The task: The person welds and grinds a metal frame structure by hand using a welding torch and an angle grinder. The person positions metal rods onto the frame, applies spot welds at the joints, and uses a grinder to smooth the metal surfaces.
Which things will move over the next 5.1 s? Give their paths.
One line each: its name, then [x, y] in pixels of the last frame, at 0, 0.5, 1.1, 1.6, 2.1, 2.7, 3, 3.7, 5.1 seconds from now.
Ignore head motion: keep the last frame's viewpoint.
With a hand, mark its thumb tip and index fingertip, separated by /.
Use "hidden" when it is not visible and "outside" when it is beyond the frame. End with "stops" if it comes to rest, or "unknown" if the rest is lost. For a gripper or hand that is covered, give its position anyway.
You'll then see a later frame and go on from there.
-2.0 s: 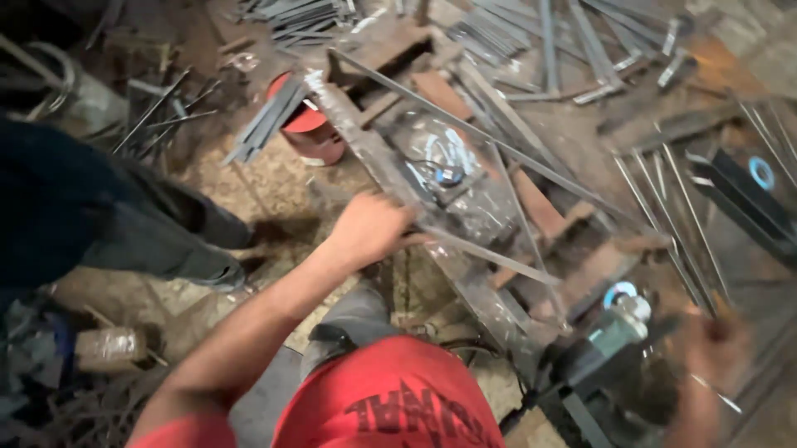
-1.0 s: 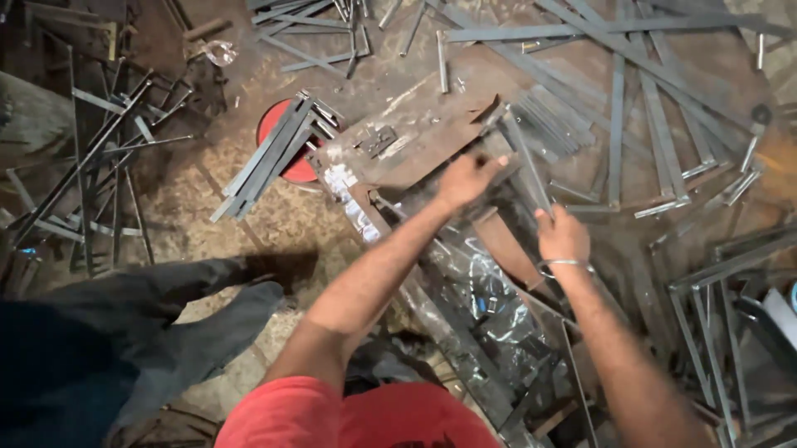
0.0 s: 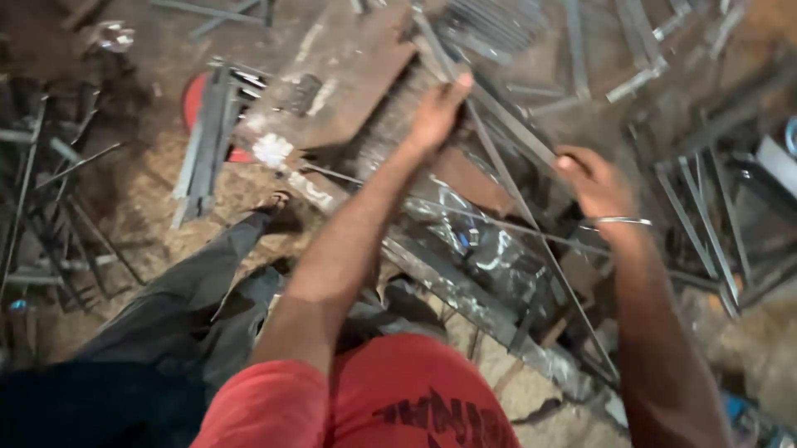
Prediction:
X-shaped crossed metal rods: [538, 233] [544, 225] [547, 213] [552, 211] [564, 207] [555, 210] [557, 210] [543, 209] [543, 210]
left hand: [465, 76]/[474, 101] [464, 72]/[468, 92] [460, 71]/[466, 88] [475, 68]/[459, 72] [514, 202]/[524, 179] [514, 207]/[529, 169] [516, 208]/[528, 170] [502, 200]/[516, 176] [499, 206]/[518, 161]
right hand: [557, 163]/[556, 154] [542, 202]/[537, 198] [539, 191]/[535, 184] [536, 183]/[533, 180] [542, 180]/[538, 177] [535, 184]/[530, 180] [535, 183]/[531, 176] [533, 202]/[528, 191] [568, 221]/[571, 208]

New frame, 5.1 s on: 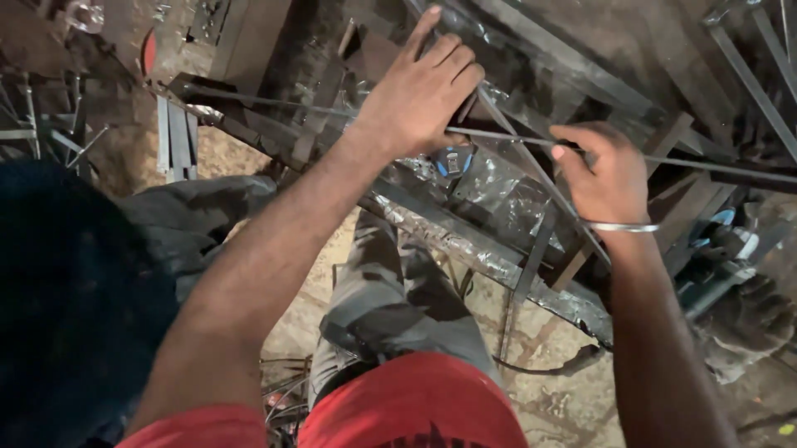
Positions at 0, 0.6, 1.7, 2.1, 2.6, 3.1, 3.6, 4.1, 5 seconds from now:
left hand: [460, 142]/[475, 74] [464, 134]/[477, 67] [467, 130]/[472, 69] [472, 132]/[471, 69] [469, 137]/[470, 70] [469, 138]/[470, 66] [464, 138]/[473, 63] [459, 132]/[471, 68] [465, 132]/[478, 56]
right hand: [556, 149]/[559, 129] [524, 134]/[522, 123] [520, 140]/[530, 113] [520, 141]/[531, 107] [512, 122]/[514, 111] [501, 123]/[508, 97] [514, 142]/[521, 111] [518, 134]/[518, 117] [517, 129]/[518, 116]

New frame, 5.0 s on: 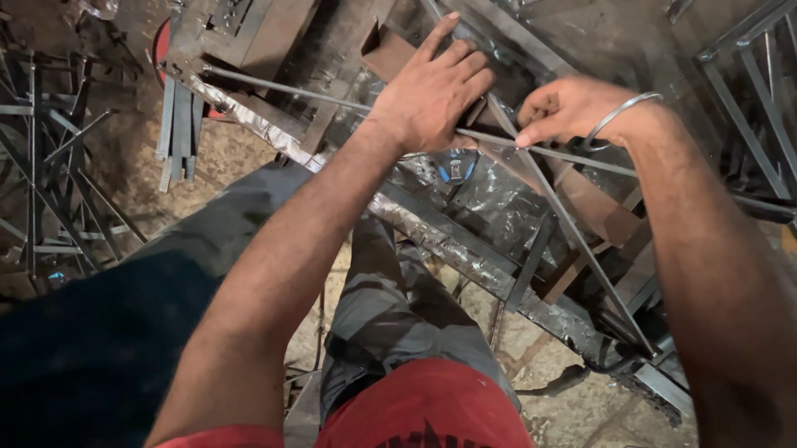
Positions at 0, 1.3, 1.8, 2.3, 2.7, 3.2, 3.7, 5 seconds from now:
X-shaped crossed metal rods: [521, 146] [478, 141] [510, 174] [514, 179] [499, 172] [488, 167] stops
welding torch with black handle: hidden [551, 361] [574, 384] [620, 427] [578, 331] [520, 302] [522, 298] [534, 293]
left hand: [469, 144]/[485, 72] [432, 153]/[430, 80] [464, 176]/[477, 107] [466, 179]/[482, 116] [452, 170]/[469, 110] [448, 128]/[461, 110] [443, 127]/[459, 110] [435, 158]/[460, 101]
right hand: [519, 145]/[521, 131] [522, 362]/[546, 361] [511, 369]/[521, 354] outside/[578, 436] [570, 362]/[548, 363] [514, 325]/[500, 336] [516, 321]/[502, 332] [525, 307]/[511, 312]

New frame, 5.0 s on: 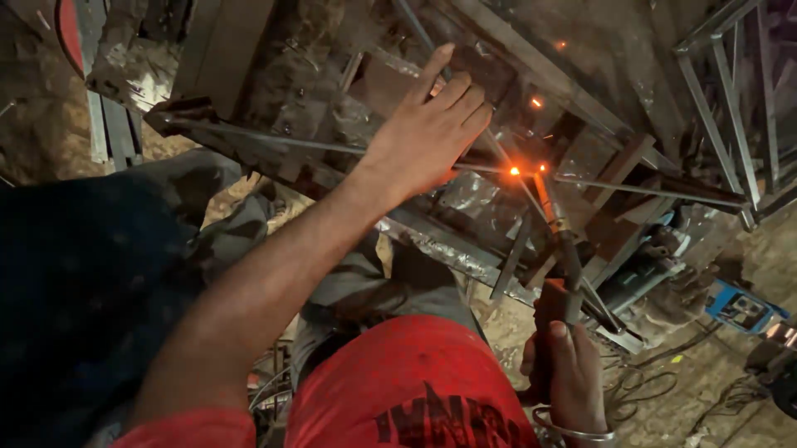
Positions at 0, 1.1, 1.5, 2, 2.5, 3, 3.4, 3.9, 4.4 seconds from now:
X-shaped crossed metal rods: [516, 172] [515, 161] [510, 157] [512, 155] [514, 159] [533, 161] [533, 156] [522, 151] [531, 141]
welding torch with black handle: [560, 296] [538, 273] [535, 268] [531, 262] [573, 284] [573, 290] [682, 342] [719, 226] [674, 207]
left hand: [449, 165]/[478, 105] [456, 154]/[469, 102] [456, 128]/[477, 95] [454, 123]/[477, 91] [453, 155]/[480, 92] [462, 169]/[473, 114] [458, 172]/[466, 129] [447, 178]/[455, 120] [453, 167]/[461, 108]
right hand: [559, 316]/[536, 311] [539, 295]/[521, 290] [538, 289]/[520, 291] [534, 288]/[517, 287] [571, 308]/[551, 298] [571, 320]/[557, 317] [703, 345]/[682, 334] [721, 223]/[713, 222] [679, 205]/[682, 202]

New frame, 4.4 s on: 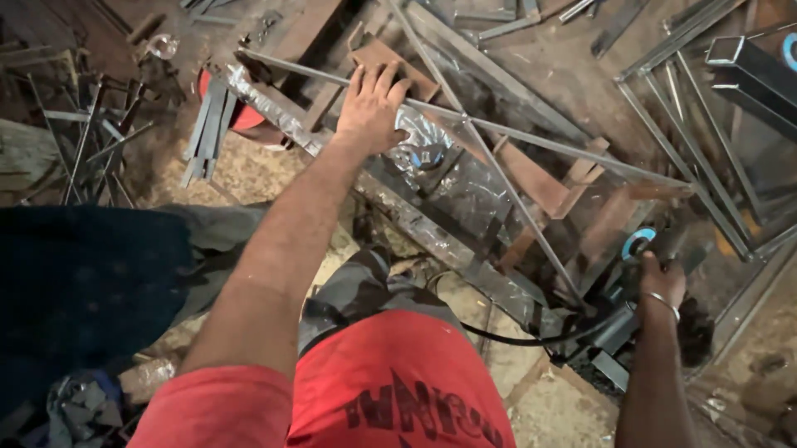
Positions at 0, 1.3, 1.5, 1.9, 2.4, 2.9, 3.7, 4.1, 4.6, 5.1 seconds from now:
X-shaped crossed metal rods: [466, 118] [475, 133] [473, 128] [476, 122] [471, 120] [451, 120] [456, 112] [442, 96] [453, 100] [467, 100]
welding torch with black handle: [648, 261] [605, 254] [605, 254] [605, 254] [605, 254] [605, 254] [649, 303] [630, 231] [610, 156] [592, 88]
left hand: [403, 135]/[407, 76] [405, 114]/[401, 102] [404, 112]/[400, 102] [403, 107]/[397, 100] [404, 108]/[393, 96] [394, 111]/[393, 95] [404, 105]/[392, 90] [417, 60]/[413, 26] [419, 56]/[421, 30] [428, 55]/[435, 32]
right hand: [647, 252]/[654, 256] [528, 228]/[538, 231] [523, 227]/[531, 225] [525, 224]/[535, 222] [523, 216]/[533, 218] [644, 292]/[658, 298] [628, 323]/[652, 317] unknown

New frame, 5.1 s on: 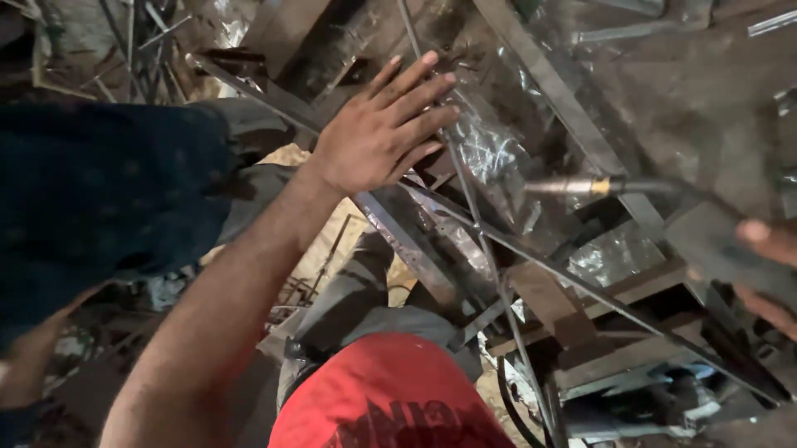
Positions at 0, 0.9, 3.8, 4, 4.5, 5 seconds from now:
X-shaped crossed metal rods: [479, 227] [481, 220] [524, 229] [538, 247] [542, 220] [555, 194]
welding torch with black handle: [704, 230] [651, 225] hidden outside outside outside
left hand: [437, 146]/[454, 108] [440, 146]/[456, 106] [360, 143]/[366, 133] [367, 164]/[354, 133] [359, 154]/[343, 106] [378, 144]/[356, 82]
right hand: [722, 245]/[683, 286] [659, 237]/[668, 279] unknown

